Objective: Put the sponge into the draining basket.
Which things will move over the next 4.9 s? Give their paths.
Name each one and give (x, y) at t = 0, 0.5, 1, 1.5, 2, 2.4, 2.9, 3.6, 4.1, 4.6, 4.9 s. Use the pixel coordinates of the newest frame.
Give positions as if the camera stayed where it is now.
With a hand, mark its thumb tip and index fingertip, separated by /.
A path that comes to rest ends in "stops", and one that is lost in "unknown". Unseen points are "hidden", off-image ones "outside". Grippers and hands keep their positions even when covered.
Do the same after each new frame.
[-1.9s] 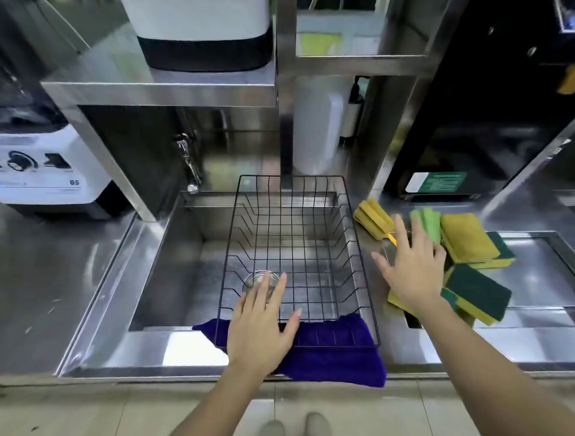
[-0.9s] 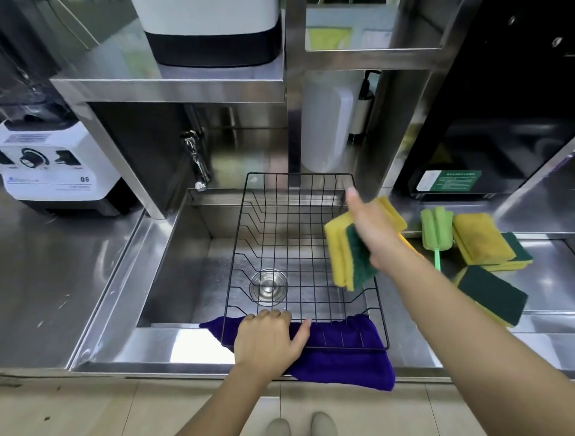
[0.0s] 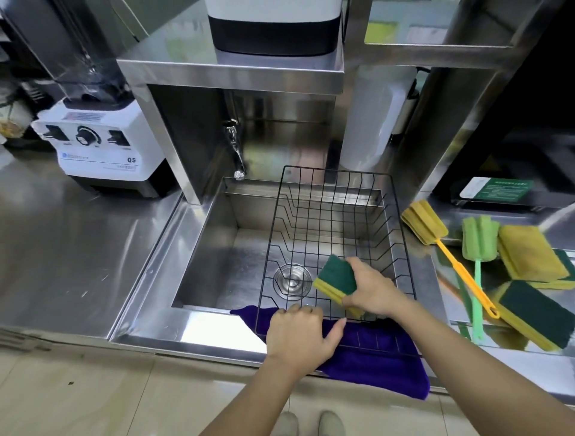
green and yellow sponge: (340, 283) (305, 291) (305, 295) stops
dark green and yellow sponge: (535, 315) (535, 315) (535, 315) (535, 315) (525, 311) (548, 300) (437, 238) (311, 262) stops
left hand: (340, 318)/(313, 333) (335, 322)/(317, 325) (347, 324)/(326, 325) (427, 346)/(390, 331) (422, 341)/(388, 329) (423, 342)/(389, 331) (374, 331)/(342, 331) (346, 325)/(318, 331) (344, 324)/(318, 331) (408, 347)/(368, 344) (441, 349)/(392, 330)
right hand: (338, 304)/(342, 261) (313, 306)/(298, 270) (316, 300)/(300, 268) (480, 271)/(480, 258) (529, 307)/(567, 328) (551, 289)/outside (447, 230)/(457, 228) (315, 255)/(328, 256) (312, 258)/(330, 261) (394, 233)/(397, 228) (510, 252)/(548, 253)

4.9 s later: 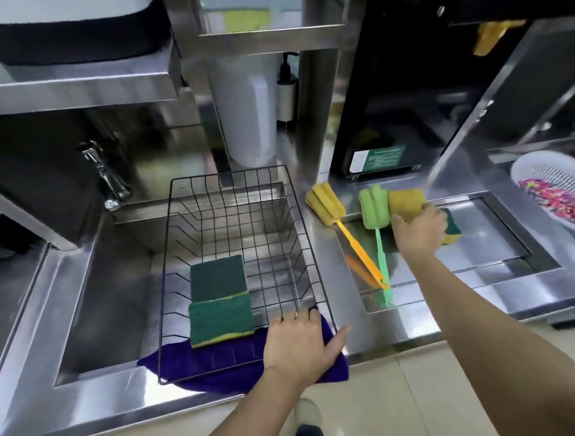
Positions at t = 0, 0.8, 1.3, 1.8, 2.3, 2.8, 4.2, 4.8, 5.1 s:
green and yellow sponge: (409, 208) (373, 166) (244, 219) (211, 241) (215, 245) stops
green and yellow sponge: (448, 227) (448, 227) (448, 227) (448, 227) (448, 227) (448, 227) (381, 149) (238, 204) (218, 199)
left hand: (349, 330)/(312, 321) (317, 326)/(288, 332) (274, 326)/(248, 341) (275, 328)/(251, 337) (275, 330)/(252, 339) (343, 332)/(312, 318) (333, 325)/(304, 330) (291, 325)/(267, 327) (293, 329)/(270, 337)
right hand: (397, 215)/(425, 208) (370, 178)/(388, 174) (254, 210)/(261, 220) (225, 235)/(230, 241) (228, 240)/(245, 238) (315, 197)/(316, 190) (385, 164)/(399, 144) (246, 194)/(261, 185) (231, 191)/(240, 192)

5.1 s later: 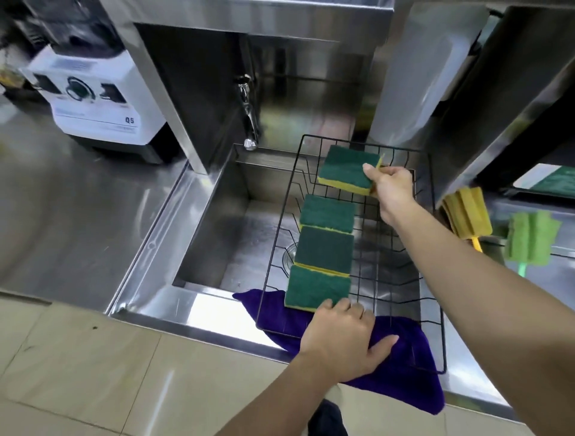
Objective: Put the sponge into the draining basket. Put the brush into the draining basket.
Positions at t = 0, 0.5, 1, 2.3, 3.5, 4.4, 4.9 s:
green and yellow sponge: (349, 170) (332, 185) stops
yellow sponge brush: (476, 244) (476, 244) (476, 244) (465, 214) (369, 248) stops
green sponge brush: (522, 269) (522, 269) (522, 269) (522, 269) (522, 269) (509, 263) (432, 215)
left hand: (393, 336)/(359, 329) (392, 338)/(357, 332) (390, 337)/(357, 335) (408, 346)/(370, 338) (420, 362)/(389, 326) (450, 373)/(409, 332) (432, 355)/(390, 326)
right hand: (362, 164)/(373, 169) (343, 181)/(354, 194) (376, 192)/(379, 190) (460, 216)/(448, 226) (424, 234)/(415, 240) (506, 282)/(511, 285) (432, 222)/(431, 228)

